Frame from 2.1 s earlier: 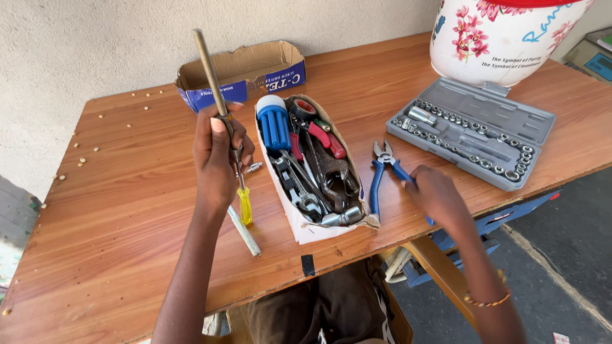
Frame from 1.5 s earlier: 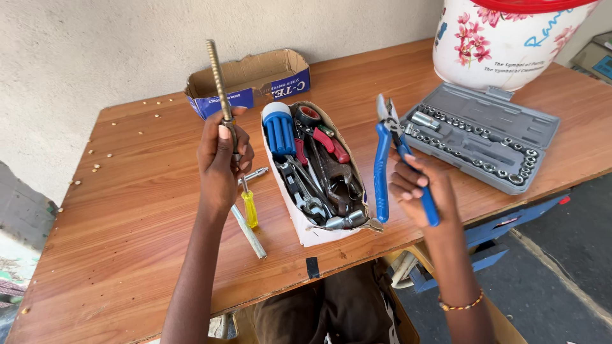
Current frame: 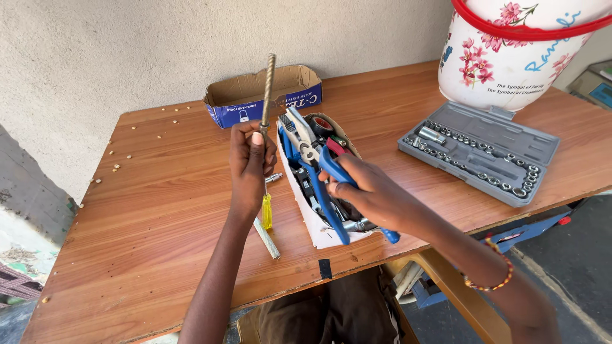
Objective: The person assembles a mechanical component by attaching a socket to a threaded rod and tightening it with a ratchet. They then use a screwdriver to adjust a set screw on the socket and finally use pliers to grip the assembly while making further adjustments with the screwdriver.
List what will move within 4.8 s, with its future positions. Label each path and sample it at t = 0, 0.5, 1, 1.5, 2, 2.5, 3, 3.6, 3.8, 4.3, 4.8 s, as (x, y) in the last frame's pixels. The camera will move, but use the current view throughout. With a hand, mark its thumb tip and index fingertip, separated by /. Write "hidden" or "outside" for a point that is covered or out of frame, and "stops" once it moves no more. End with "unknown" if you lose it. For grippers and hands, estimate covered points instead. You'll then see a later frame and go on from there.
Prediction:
blue-handled pliers: (319, 169) (313, 162) (314, 160) (319, 148) (317, 147) (313, 148) (310, 150) (314, 150) (315, 149) (316, 150) (325, 149)
threaded metal rod: (268, 93) (270, 92) (273, 90) (284, 96) (286, 98) (289, 99) (281, 95) (288, 100) (290, 100) (292, 101) (293, 96)
yellow-handled socket screwdriver: (266, 198) (265, 218) (263, 223) (261, 224) (258, 229) (257, 231) hidden hidden hidden hidden hidden
left hand: (258, 134)/(266, 129) (263, 137)/(261, 135) (264, 138)/(264, 140) (265, 135)/(263, 141) (267, 137)/(265, 142) (269, 137)/(268, 140) (268, 138)/(264, 142) (271, 139)/(267, 141) stops
right hand: (331, 185)/(326, 176) (331, 193)/(337, 178) (342, 189)/(336, 166) (343, 177)/(345, 159) (345, 174)/(349, 164) (338, 174)/(341, 162) (330, 177)/(342, 165) (336, 176)/(343, 165) (332, 173)/(344, 162) (335, 176)/(347, 163) (336, 179)/(336, 130)

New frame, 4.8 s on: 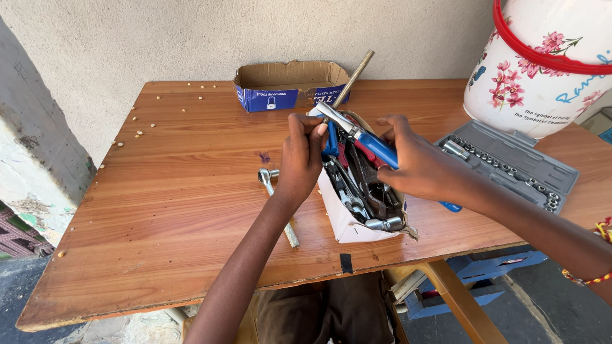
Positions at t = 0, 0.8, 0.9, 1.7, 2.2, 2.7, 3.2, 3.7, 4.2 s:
blue-handled pliers: (369, 141) (376, 141) (376, 141) (379, 146) (386, 137) (373, 130) (380, 113) (394, 115) (398, 118)
threaded metal rod: (350, 84) (350, 88) (352, 88) (349, 104) (358, 88) (353, 78) (364, 58) (382, 57) (389, 56)
yellow-handled socket screwdriver: hidden hidden hidden (304, 186) (311, 171) (278, 146) (293, 140) stops
left hand: (323, 126)/(318, 124) (329, 130)/(320, 127) (331, 130)/(320, 128) (326, 204)/(323, 208) (317, 168)/(315, 185) (267, 130)/(261, 153) (298, 143)/(291, 151) (303, 151)/(292, 148) (297, 144)/(285, 147)
right hand: (377, 172)/(383, 125) (382, 157)/(377, 131) (382, 156)/(376, 131) (393, 160)/(380, 132) (391, 151)/(390, 127) (379, 151)/(378, 129) (383, 136)/(385, 113) (398, 140)/(397, 112) (400, 143)/(400, 121)

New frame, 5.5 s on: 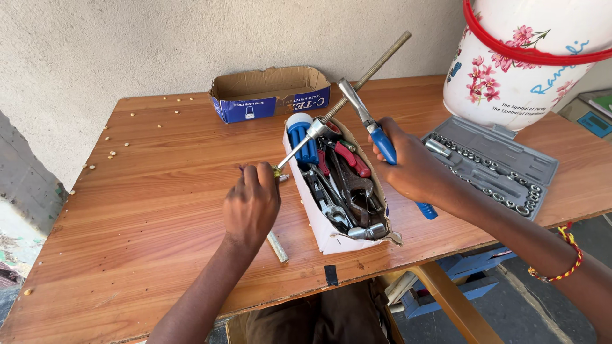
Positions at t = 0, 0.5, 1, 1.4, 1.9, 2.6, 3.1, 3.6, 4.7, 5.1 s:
blue-handled pliers: (378, 136) (379, 136) (385, 132) (381, 132) (384, 135) (380, 131) (382, 142) (380, 147) (387, 155) (389, 158)
threaded metal rod: (366, 76) (359, 75) (372, 67) (372, 67) (366, 68) (370, 70) (370, 83) (370, 85) (378, 97) (381, 100)
yellow-handled socket screwdriver: (281, 165) (293, 172) (287, 166) (278, 162) (285, 166) (281, 166) (273, 168) (269, 162) (280, 175) (279, 168)
left hand: (272, 171)/(262, 182) (290, 183)/(286, 197) (287, 179)/(276, 180) (264, 169)/(257, 167) (276, 169)/(279, 174) (280, 177)/(281, 181) (274, 177)/(265, 184) (258, 166)/(248, 166) (277, 192)/(272, 191) (263, 176)/(258, 172)
right hand: (378, 161)/(376, 141) (380, 159)/(376, 140) (384, 157)/(377, 134) (379, 158)/(374, 138) (386, 157)/(385, 136) (382, 156)/(378, 131) (384, 168)/(376, 147) (378, 174)/(368, 155) (389, 180)/(379, 158) (389, 183)/(380, 164)

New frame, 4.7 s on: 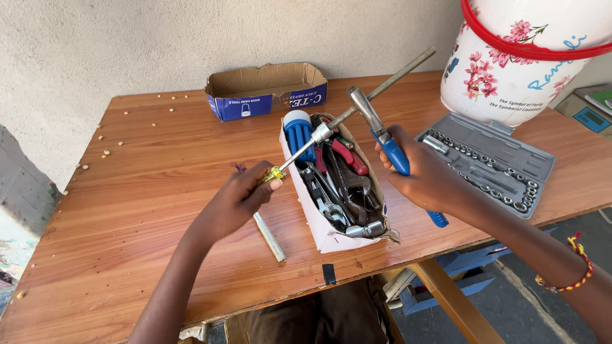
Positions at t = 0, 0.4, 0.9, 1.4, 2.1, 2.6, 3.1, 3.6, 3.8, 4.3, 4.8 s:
blue-handled pliers: (390, 148) (392, 151) (389, 148) (393, 151) (393, 160) (397, 159) (396, 159) (391, 160) (392, 160) (396, 167) (394, 168)
threaded metal rod: (382, 88) (385, 91) (382, 93) (382, 95) (383, 103) (386, 102) (387, 104) (382, 109) (380, 110) (382, 111) (381, 119)
yellow-handled socket screwdriver: (280, 169) (279, 161) (290, 162) (287, 172) (284, 165) (297, 177) (287, 166) (289, 171) (291, 177) (295, 190) (296, 186)
left hand: (277, 186)/(273, 185) (264, 170)/(258, 166) (278, 175)/(279, 166) (280, 184)/(278, 189) (266, 172)/(265, 167) (291, 190)/(290, 192) (266, 174)/(265, 167) (283, 185)/(275, 180) (291, 193)/(289, 193) (288, 192)/(289, 208) (299, 196)/(289, 194)
right hand: (392, 174)/(382, 151) (392, 177)/(383, 158) (386, 172)/(382, 154) (395, 177)/(388, 158) (394, 188)/(382, 170) (397, 186)/(388, 167) (395, 186)/(386, 167) (392, 186)/(389, 172) (391, 186)/(390, 172) (394, 193)/(389, 178) (395, 193)/(391, 180)

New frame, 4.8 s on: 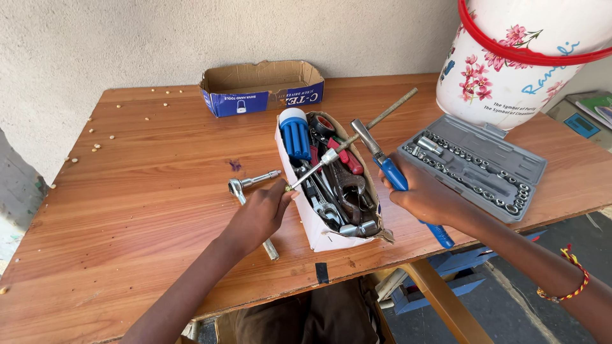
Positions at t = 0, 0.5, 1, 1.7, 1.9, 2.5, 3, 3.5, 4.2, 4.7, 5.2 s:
blue-handled pliers: (389, 169) (382, 170) (380, 168) (384, 170) (383, 170) (379, 169) (382, 170) (385, 181) (405, 185) (393, 180) (385, 179)
threaded metal rod: (376, 120) (371, 120) (366, 119) (372, 118) (370, 120) (367, 119) (374, 116) (369, 127) (395, 129) (383, 123) (375, 132)
yellow-handled socket screwdriver: (292, 186) (283, 177) (285, 185) (284, 178) (284, 177) (282, 174) (287, 186) (290, 205) (310, 205) (301, 196) (297, 184)
left hand: (294, 197)/(284, 194) (280, 185)/(269, 185) (292, 191)/(286, 197) (284, 186)/(266, 185) (282, 184)/(266, 184) (281, 181)/(268, 182) (291, 200)/(283, 190) (290, 203)/(291, 229) (309, 213)/(296, 228) (303, 206)/(286, 208) (295, 193)/(278, 195)
right hand: (390, 194)/(386, 181) (381, 197)/(374, 183) (380, 196)/(373, 180) (384, 196)/(377, 180) (381, 199)/(372, 182) (376, 196)/(368, 180) (381, 193)/(378, 177) (385, 205)/(378, 186) (406, 211)/(398, 190) (393, 206)/(388, 189) (384, 205)/(375, 191)

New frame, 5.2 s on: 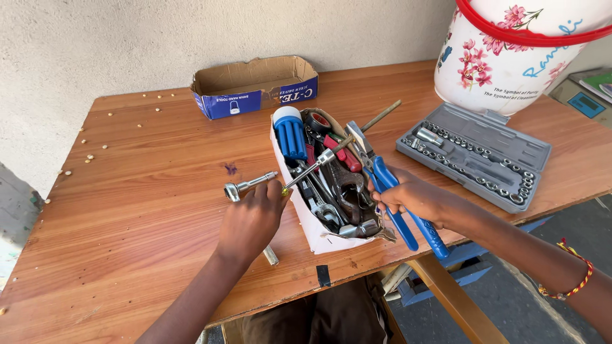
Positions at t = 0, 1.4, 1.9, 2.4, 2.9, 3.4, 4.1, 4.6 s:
blue-handled pliers: (381, 175) (387, 181) (386, 185) (378, 190) (384, 178) (391, 179) (386, 190) (390, 200)
threaded metal rod: (367, 126) (369, 126) (369, 133) (362, 142) (376, 124) (387, 124) (380, 141) (381, 147)
yellow-handled socket screwdriver: (289, 185) (288, 200) (284, 192) (277, 185) (287, 193) (297, 193) (284, 185) (282, 193)
left hand: (288, 196)/(270, 198) (295, 209)/(278, 214) (287, 197)/(265, 201) (267, 188)/(258, 183) (278, 195)/(283, 208) (290, 198)/(289, 220) (273, 193)/(260, 189) (274, 205)/(272, 190)
right hand: (381, 202)/(371, 188) (387, 211)/(378, 195) (386, 218)/(377, 202) (374, 213)/(368, 204) (382, 204)/(382, 185) (387, 203)/(386, 181) (390, 225)/(373, 207) (389, 229)/(376, 211)

